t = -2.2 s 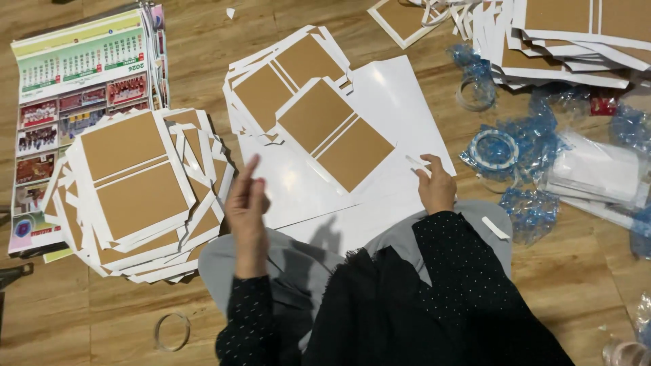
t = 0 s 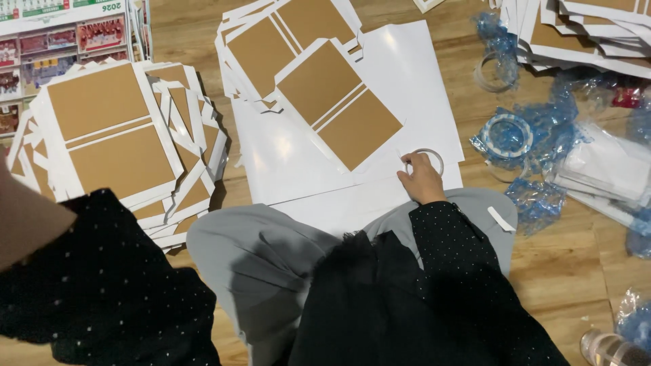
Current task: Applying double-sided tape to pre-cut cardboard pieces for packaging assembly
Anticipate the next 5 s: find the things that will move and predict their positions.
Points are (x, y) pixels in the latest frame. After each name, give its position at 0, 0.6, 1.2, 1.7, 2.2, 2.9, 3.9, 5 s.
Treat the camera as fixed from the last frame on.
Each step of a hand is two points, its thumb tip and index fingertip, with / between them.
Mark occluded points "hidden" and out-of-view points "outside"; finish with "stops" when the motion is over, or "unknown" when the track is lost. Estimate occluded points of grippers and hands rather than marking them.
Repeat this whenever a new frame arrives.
thin white tape roll: (424, 166) (427, 160) (380, 214) (425, 252) (404, 195) (393, 172) hidden (395, 160)
right hand: (401, 174)/(405, 160) (402, 174)/(413, 148) (406, 201)/(396, 193) (438, 185)/(428, 210) (387, 188)/(389, 183) (368, 163)/(375, 161) (367, 162)/(374, 161) (376, 149)/(378, 150)

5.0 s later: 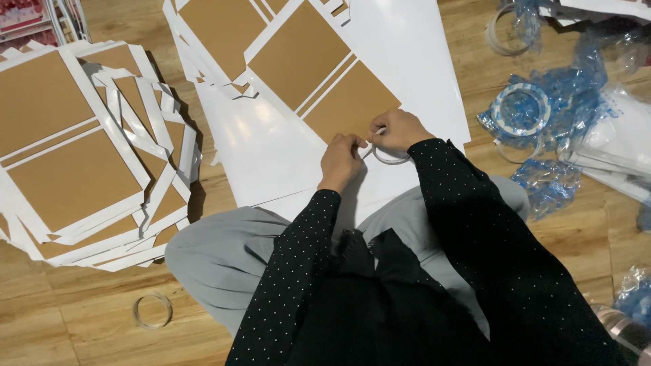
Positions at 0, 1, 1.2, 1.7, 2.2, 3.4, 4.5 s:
thin white tape roll: (392, 147) hidden hidden (408, 147) hidden (444, 161) (444, 161)
left hand: (358, 158)/(362, 148) (367, 149)/(368, 151) (368, 151)/(368, 152) (370, 149)/(367, 153) (366, 144)/(367, 149) (355, 156)/(354, 129) (362, 154)/(354, 129)
right hand: (370, 137)/(372, 136) (371, 150)/(376, 143) (372, 151)/(377, 145) (375, 151)/(376, 149) (432, 138)/(445, 124) (375, 151)/(376, 150) (373, 150)/(379, 150)

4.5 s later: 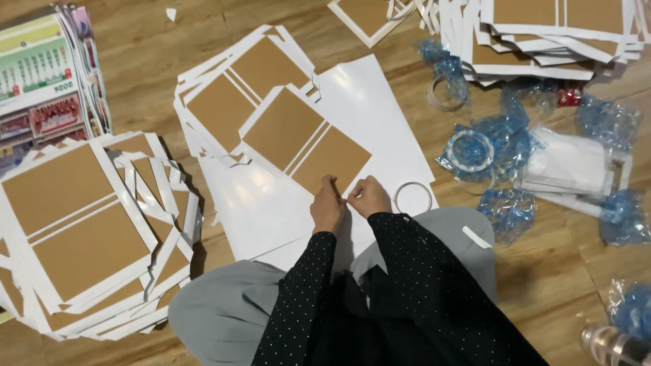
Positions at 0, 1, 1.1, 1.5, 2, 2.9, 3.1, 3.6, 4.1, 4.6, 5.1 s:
brown cardboard piece with white flaps: (307, 148) (308, 150) (308, 149) (302, 161) (289, 172) (289, 173) (289, 172) (291, 176) (296, 173) (298, 168) (291, 162)
left hand: (342, 201)/(332, 181) (341, 203)/(331, 193) (341, 204)/(331, 194) (326, 219)/(315, 212) (313, 234)/(305, 225) (284, 220)/(262, 218) (279, 220)/(257, 221) (277, 220)/(255, 223) (290, 217)/(271, 216) (291, 214)/(276, 210) (288, 212)/(267, 202)
right hand: (351, 197)/(355, 196) (345, 196)/(362, 187) (349, 195)/(365, 186) (363, 198)/(361, 185) (359, 215)/(355, 192) (359, 213)/(351, 193) (358, 213)/(350, 195) (357, 206)/(354, 206) (365, 192)/(368, 180) (360, 201)/(362, 185) (355, 209)/(355, 190)

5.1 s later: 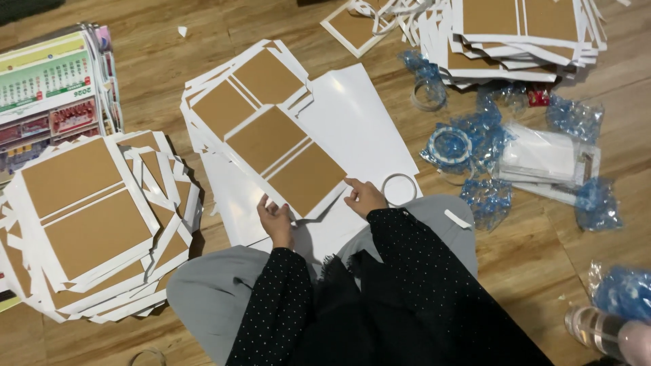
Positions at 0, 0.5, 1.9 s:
blue and white tape roll: (450, 144) (454, 143) (339, 221)
left hand: (284, 206)/(264, 197) (271, 197)/(257, 188) (335, 224)/(329, 215)
right hand: (346, 201)/(346, 184) (425, 152)/(433, 146) (345, 222)/(346, 212)

